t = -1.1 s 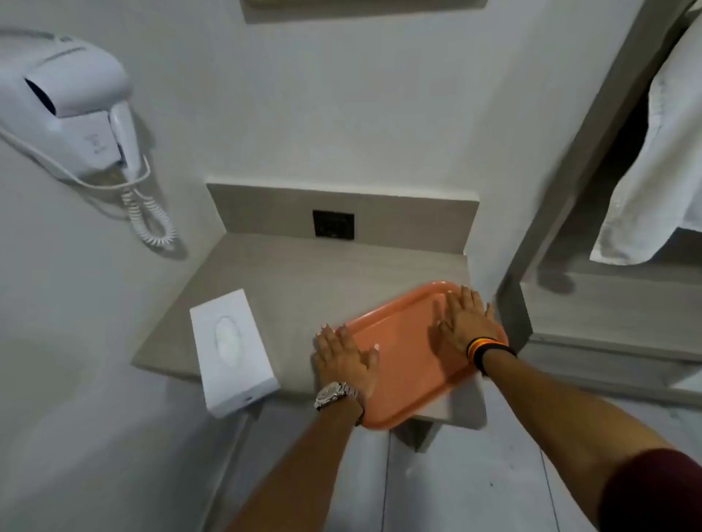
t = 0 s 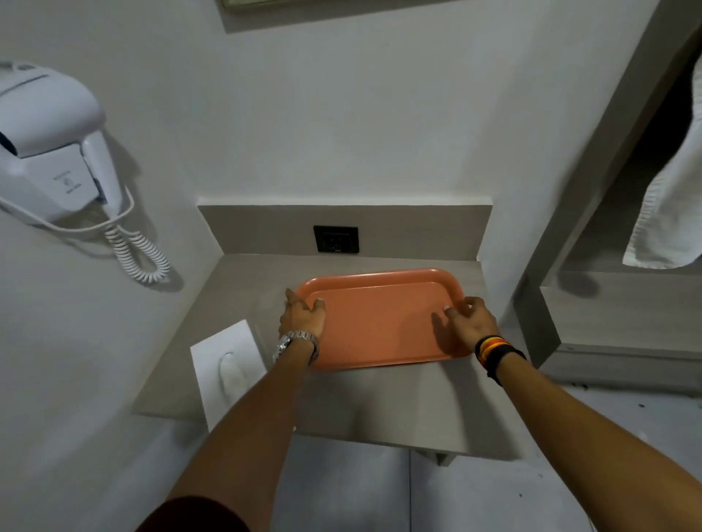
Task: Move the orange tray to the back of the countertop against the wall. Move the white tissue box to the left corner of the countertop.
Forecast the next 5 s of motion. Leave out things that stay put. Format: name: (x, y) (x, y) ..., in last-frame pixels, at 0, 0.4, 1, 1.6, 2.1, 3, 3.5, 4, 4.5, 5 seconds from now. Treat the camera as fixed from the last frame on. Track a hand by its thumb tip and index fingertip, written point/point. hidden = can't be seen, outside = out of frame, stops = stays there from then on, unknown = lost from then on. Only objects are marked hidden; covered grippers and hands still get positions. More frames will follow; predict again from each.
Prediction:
orange tray: (382, 319) (367, 312) (363, 313) (361, 288) stops
white tissue box: (231, 378) (231, 378) (231, 378) (231, 378) (231, 378) (238, 366) (224, 301) (220, 304) (214, 303) (216, 276)
left hand: (318, 299)/(284, 288) (304, 291)/(282, 276) (340, 371)/(323, 344) (330, 338)/(317, 317) (289, 331)/(274, 312) (204, 377)/(203, 379) (188, 298)/(195, 306) (202, 316)/(192, 305) (245, 365)/(226, 339) (231, 336)/(214, 308)
right hand: (447, 306)/(464, 302) (421, 306)/(438, 305) (368, 391)/(382, 355) (363, 351)/(377, 325) (337, 352)/(344, 326) (240, 380)/(253, 357) (215, 308)/(231, 300) (219, 326)/(237, 310) (265, 386)/(284, 351) (268, 386)/(284, 351)

